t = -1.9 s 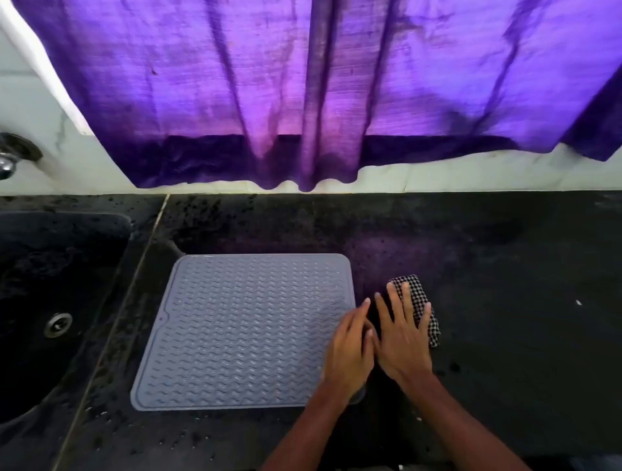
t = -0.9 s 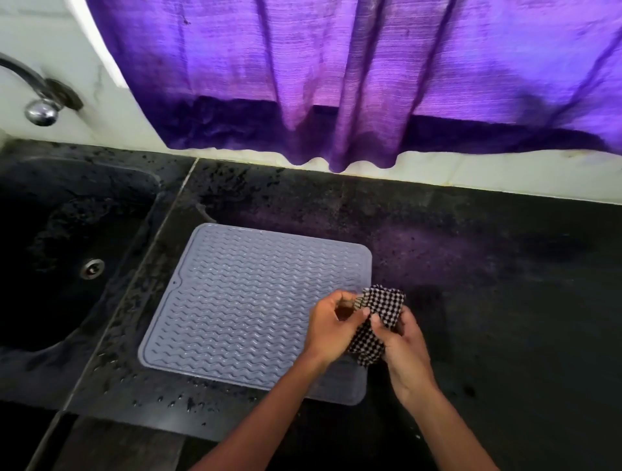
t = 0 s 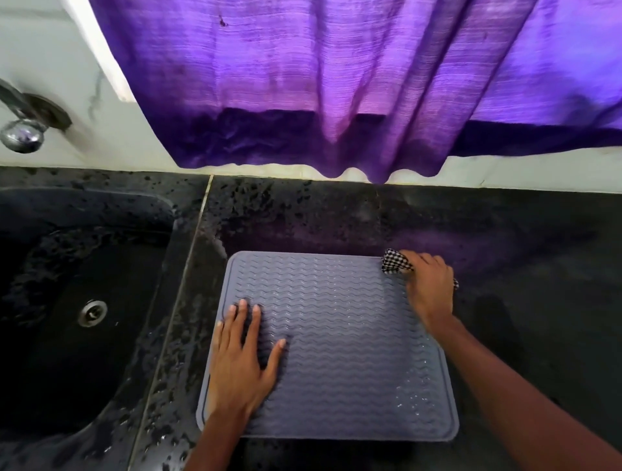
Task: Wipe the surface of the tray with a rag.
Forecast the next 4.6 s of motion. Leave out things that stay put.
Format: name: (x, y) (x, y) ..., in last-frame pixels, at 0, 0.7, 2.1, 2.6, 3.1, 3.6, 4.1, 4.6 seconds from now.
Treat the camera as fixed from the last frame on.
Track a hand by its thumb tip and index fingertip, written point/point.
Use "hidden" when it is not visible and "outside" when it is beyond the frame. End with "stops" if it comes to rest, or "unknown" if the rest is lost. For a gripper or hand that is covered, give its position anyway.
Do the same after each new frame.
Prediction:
black-and-white checkered rag: (397, 263) (322, 262) (340, 244) (294, 260) (229, 257) (262, 254) (222, 257) (221, 269)
right hand: (414, 282)/(404, 257) (335, 273)/(323, 251) (350, 256)/(343, 236) (303, 273)/(295, 251) (240, 268)/(232, 249) (271, 263)/(264, 246) (227, 267)/(223, 249) (228, 280)/(223, 264)

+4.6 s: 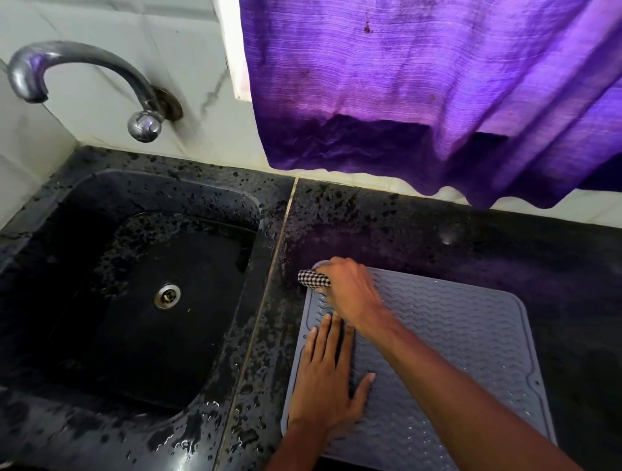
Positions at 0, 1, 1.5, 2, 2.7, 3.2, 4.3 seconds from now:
black-and-white checkered rag: (314, 279) (392, 283) (400, 274) (415, 284) (430, 284) (493, 302) (528, 300)
right hand: (315, 290)/(311, 272) (402, 296)/(393, 277) (396, 285)/(399, 261) (429, 296)/(413, 274) (447, 295)/(432, 273) (510, 321)/(496, 295) (533, 312)/(529, 293)

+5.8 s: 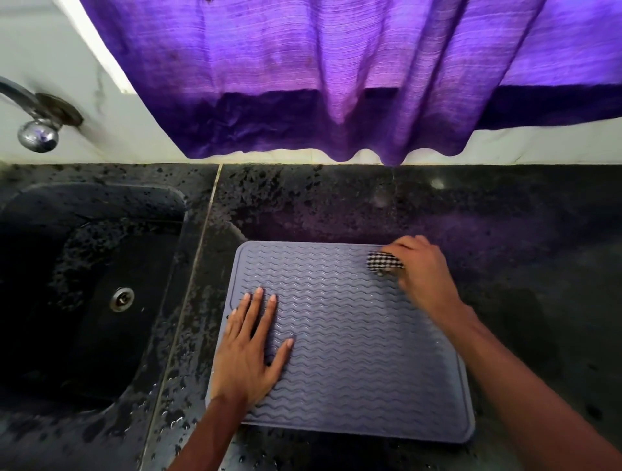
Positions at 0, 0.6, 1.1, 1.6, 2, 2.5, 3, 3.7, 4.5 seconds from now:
black-and-white checkered rag: (384, 263) (319, 264) (364, 258) (292, 264) (267, 258) (276, 263) (266, 249) (250, 263) (325, 254)
right hand: (398, 276)/(381, 255) (331, 275)/(318, 256) (372, 266)/(360, 250) (303, 275)/(288, 257) (271, 267)/(264, 252) (283, 273)/(271, 256) (269, 260)/(259, 243) (257, 275)/(244, 257) (330, 266)/(324, 247)

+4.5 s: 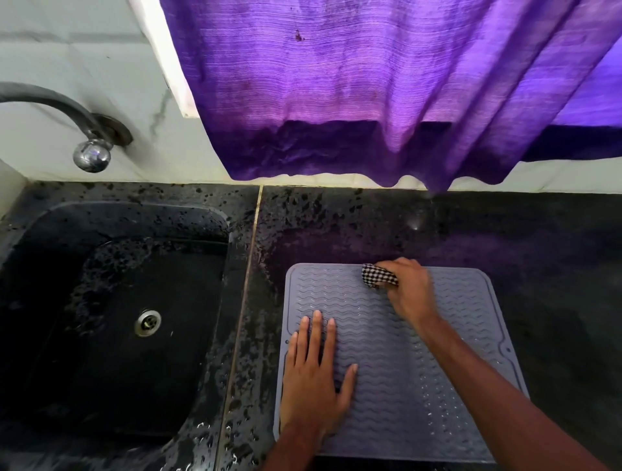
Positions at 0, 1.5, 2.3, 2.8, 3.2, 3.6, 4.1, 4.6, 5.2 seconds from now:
black-and-white checkered rag: (378, 277) (279, 283) (339, 299) (320, 303) (380, 303) (470, 303) (379, 294) (468, 301) (392, 295)
left hand: (352, 364)/(328, 321) (352, 363)/(327, 322) (349, 358)/(314, 321) stops
right hand: (383, 288)/(376, 270) (284, 291)/(274, 273) (350, 316)/(337, 290) (338, 309)/(321, 293) (397, 319)/(379, 294) (484, 319)/(469, 291) (390, 307)/(375, 281) (487, 313)/(466, 290) (410, 303)/(393, 282)

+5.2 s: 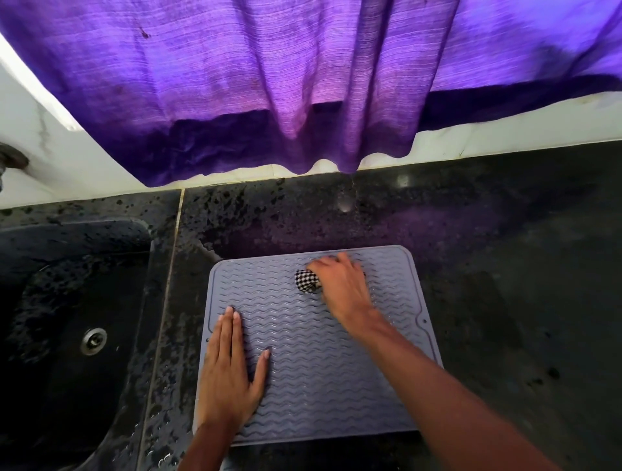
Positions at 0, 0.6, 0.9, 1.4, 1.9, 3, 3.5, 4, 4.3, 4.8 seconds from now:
black-and-white checkered rag: (307, 281) (402, 272) (367, 272) (325, 291) (407, 278) (392, 272) (315, 299) (416, 287) (339, 286) (327, 291)
right hand: (325, 287)/(307, 268) (417, 281)/(399, 261) (380, 281)/(365, 264) (337, 295)/(322, 278) (422, 287)/(407, 266) (407, 288)/(392, 264) (330, 301)/(312, 280) (429, 298)/(414, 275) (355, 300)/(339, 275) (339, 293)/(324, 276)

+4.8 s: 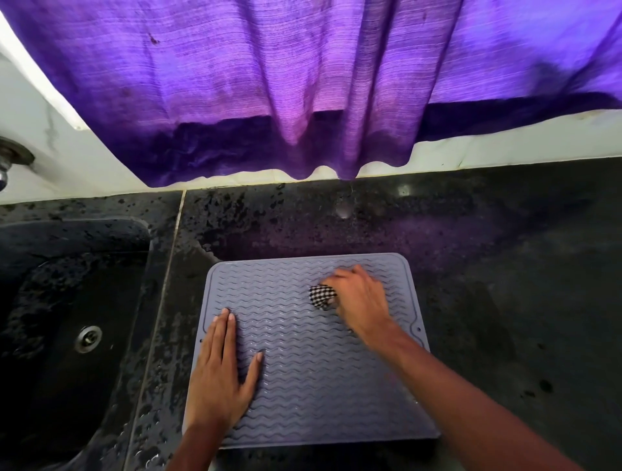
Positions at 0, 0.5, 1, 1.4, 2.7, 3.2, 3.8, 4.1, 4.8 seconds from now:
black-and-white checkered rag: (323, 296) (406, 289) (342, 297) (402, 291) (196, 302) (281, 295) (202, 300) (276, 291) (192, 300)
left hand: (260, 353)/(231, 317) (260, 353)/(230, 317) (258, 353)/(230, 316) (258, 353)/(228, 317) (257, 361)/(239, 335) (259, 356)/(234, 323) (258, 359)/(237, 332) (259, 354)/(234, 323) (254, 352)/(239, 334)
right hand: (334, 298)/(320, 281) (420, 296)/(407, 277) (353, 302)/(339, 282) (415, 306)/(404, 287) (206, 305)/(195, 296) (295, 311)/(278, 288) (209, 301)/(199, 288) (293, 306)/(270, 282) (202, 303)/(188, 292)

